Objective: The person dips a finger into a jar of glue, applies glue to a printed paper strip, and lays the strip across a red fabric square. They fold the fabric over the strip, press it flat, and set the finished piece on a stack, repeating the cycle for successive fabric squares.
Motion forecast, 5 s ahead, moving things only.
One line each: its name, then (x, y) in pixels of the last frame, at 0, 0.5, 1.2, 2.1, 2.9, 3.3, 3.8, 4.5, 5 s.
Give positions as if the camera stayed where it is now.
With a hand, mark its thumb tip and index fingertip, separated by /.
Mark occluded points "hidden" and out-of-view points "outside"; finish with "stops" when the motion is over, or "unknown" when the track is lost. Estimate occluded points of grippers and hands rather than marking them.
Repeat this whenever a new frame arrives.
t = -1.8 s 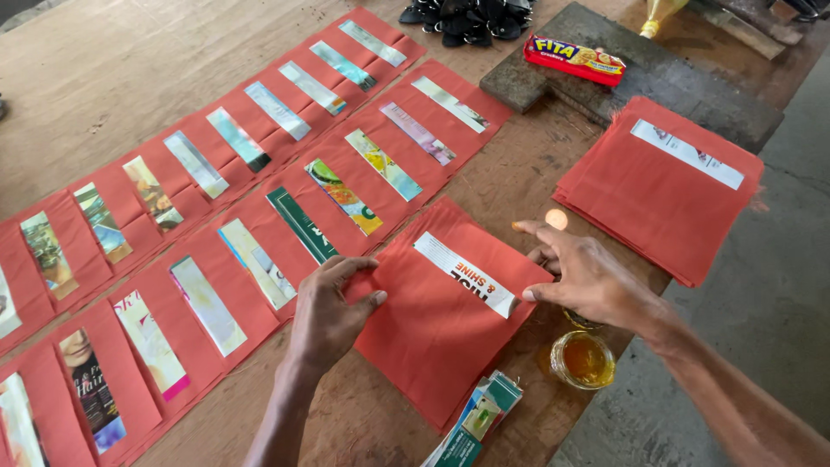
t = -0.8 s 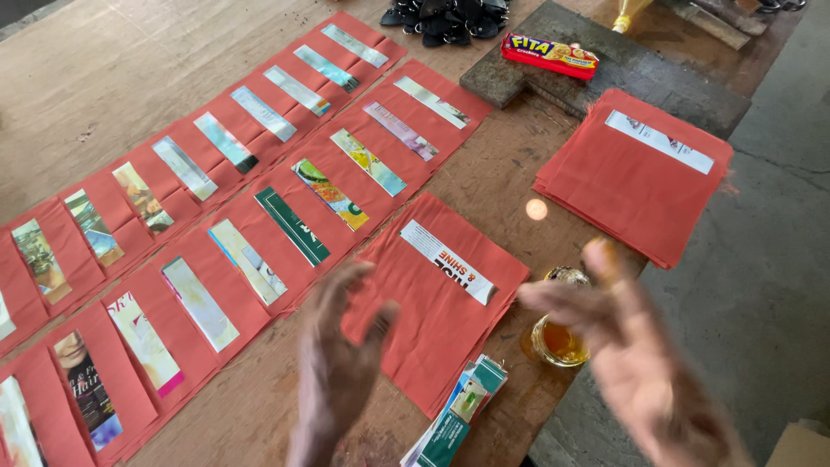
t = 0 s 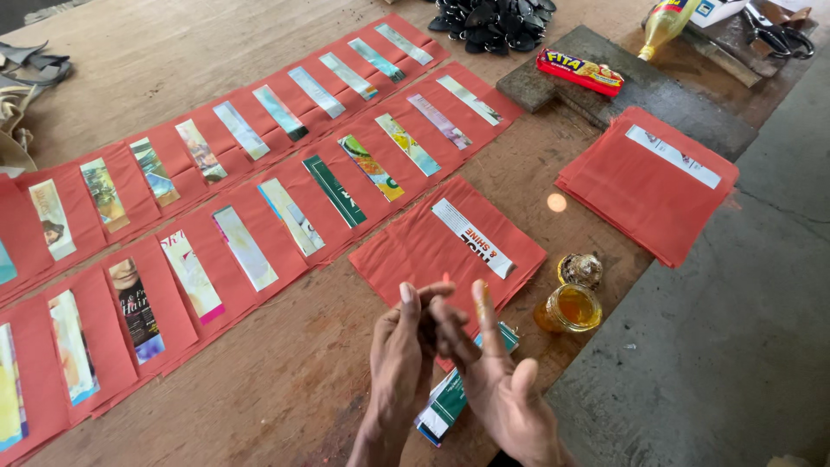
green printed paper strip: (456, 387) (456, 387) (456, 387) (456, 387) (456, 387) (456, 387) (456, 387) (456, 387) (457, 362)
left hand: (422, 294)/(446, 299) (413, 297)/(446, 326) (452, 339)/(456, 338) (443, 359)/(445, 354) (404, 330)/(403, 365) (541, 456)/(518, 452) outside (453, 404)/(433, 367) (432, 383)/(427, 366)
right hand: (536, 360)/(473, 286) (537, 377)/(478, 305) (545, 359)/(486, 300) (536, 372)/(493, 301) (553, 372)/(488, 320) (662, 424)/(611, 306) (594, 380)/(588, 328) (592, 361)/(571, 305) (588, 368)/(579, 313)

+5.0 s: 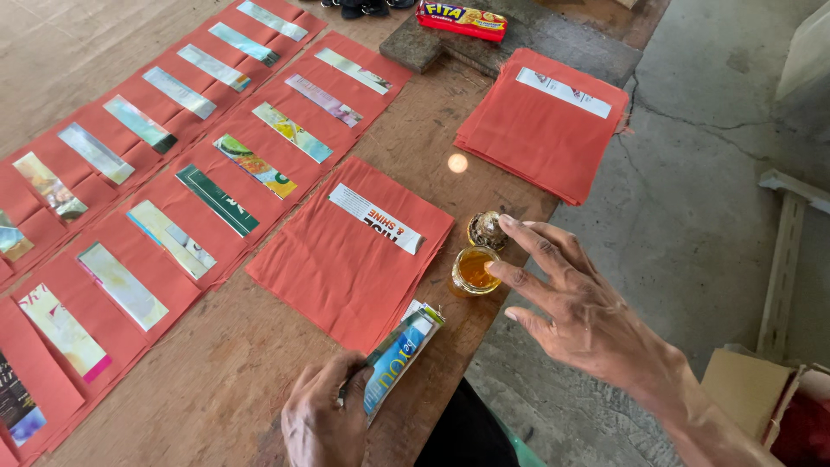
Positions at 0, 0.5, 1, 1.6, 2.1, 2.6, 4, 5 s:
green printed paper strip: (385, 348) (444, 357) (453, 369) (452, 372) (448, 378) (451, 379) (458, 371) (455, 372)
left hand: (366, 374)/(357, 358) (433, 379)/(430, 365) (446, 391)/(440, 365) (447, 393)/(442, 373) (395, 384)/(383, 357) (391, 385)/(382, 364) (328, 401)/(318, 385) (343, 399)/(334, 381)
right hand: (510, 322)/(490, 271) (569, 328)/(587, 282) (503, 411)/(502, 323) (492, 423)/(480, 340) outside/(435, 420) (500, 406)/(499, 324) (493, 435)/(442, 397) (479, 457)/(435, 410)

